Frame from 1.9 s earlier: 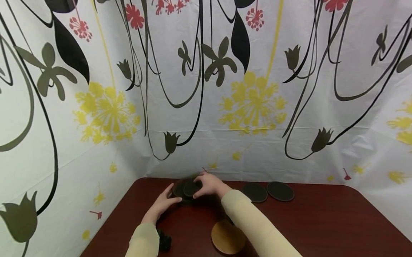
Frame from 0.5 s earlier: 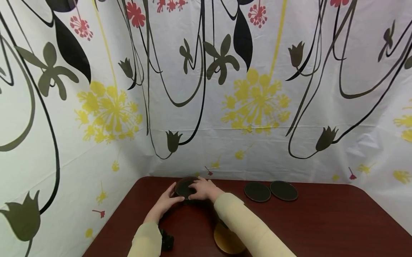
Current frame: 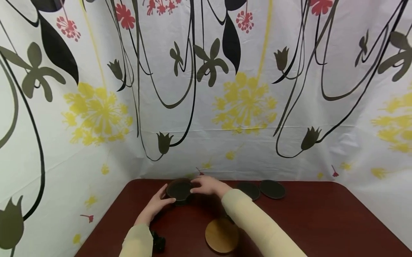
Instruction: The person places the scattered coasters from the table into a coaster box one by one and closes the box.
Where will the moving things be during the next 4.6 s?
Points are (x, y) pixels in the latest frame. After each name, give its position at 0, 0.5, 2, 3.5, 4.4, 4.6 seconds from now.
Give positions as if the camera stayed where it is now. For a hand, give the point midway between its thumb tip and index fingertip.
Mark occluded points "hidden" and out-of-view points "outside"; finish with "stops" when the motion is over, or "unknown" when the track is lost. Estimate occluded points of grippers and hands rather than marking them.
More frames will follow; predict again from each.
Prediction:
dark round coaster: (248, 191) (248, 191) (249, 192) (249, 172) (244, 169) (241, 167)
right hand: (195, 186) (229, 186) (249, 195) (251, 175) (245, 171) (243, 169)

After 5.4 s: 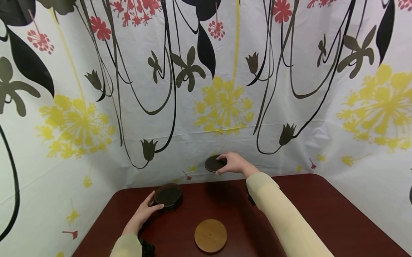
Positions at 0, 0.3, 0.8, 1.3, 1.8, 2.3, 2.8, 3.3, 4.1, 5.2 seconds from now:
dark round coaster: (216, 163) (211, 167) (197, 174) (185, 179) (176, 187) (170, 193) stops
right hand: (220, 167) (215, 169) (202, 176) (189, 182) (180, 189) (174, 195) (171, 197) (170, 198) (211, 184) (258, 189)

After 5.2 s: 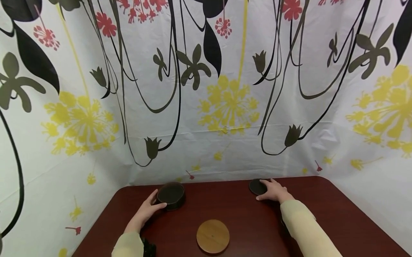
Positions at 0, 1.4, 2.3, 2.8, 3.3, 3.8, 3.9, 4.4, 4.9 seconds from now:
dark round coaster: (261, 188) (258, 187) (253, 178) (248, 175) (237, 173) (221, 175) (217, 176) (203, 177) (192, 181)
right hand: (263, 190) (260, 190) (256, 182) (252, 179) (241, 176) (224, 178) (220, 178) (207, 180) (195, 183)

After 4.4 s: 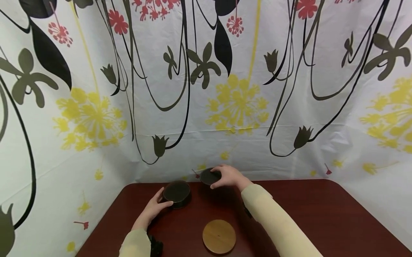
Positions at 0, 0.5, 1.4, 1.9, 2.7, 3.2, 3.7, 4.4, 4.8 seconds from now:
dark round coaster: (210, 176) (198, 180) (180, 192) stops
right hand: (214, 179) (202, 182) (184, 194) (180, 195) (187, 200) (215, 220) (221, 234) (222, 237) (222, 239)

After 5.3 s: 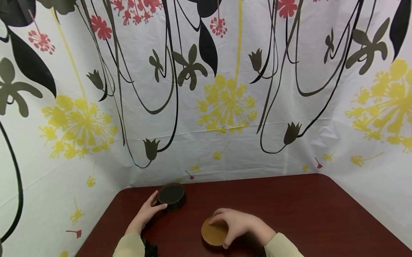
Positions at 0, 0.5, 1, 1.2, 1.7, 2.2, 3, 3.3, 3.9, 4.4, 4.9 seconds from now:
round wooden box lid: (217, 231) (223, 215) (224, 210) (225, 210) (224, 208) (216, 198) (184, 186) (177, 186) (171, 193) (169, 193) hidden
right hand: (221, 234) (227, 220) (229, 215) (229, 214) (228, 213) (219, 203) (186, 188) (180, 188) (173, 195) (171, 196) unknown

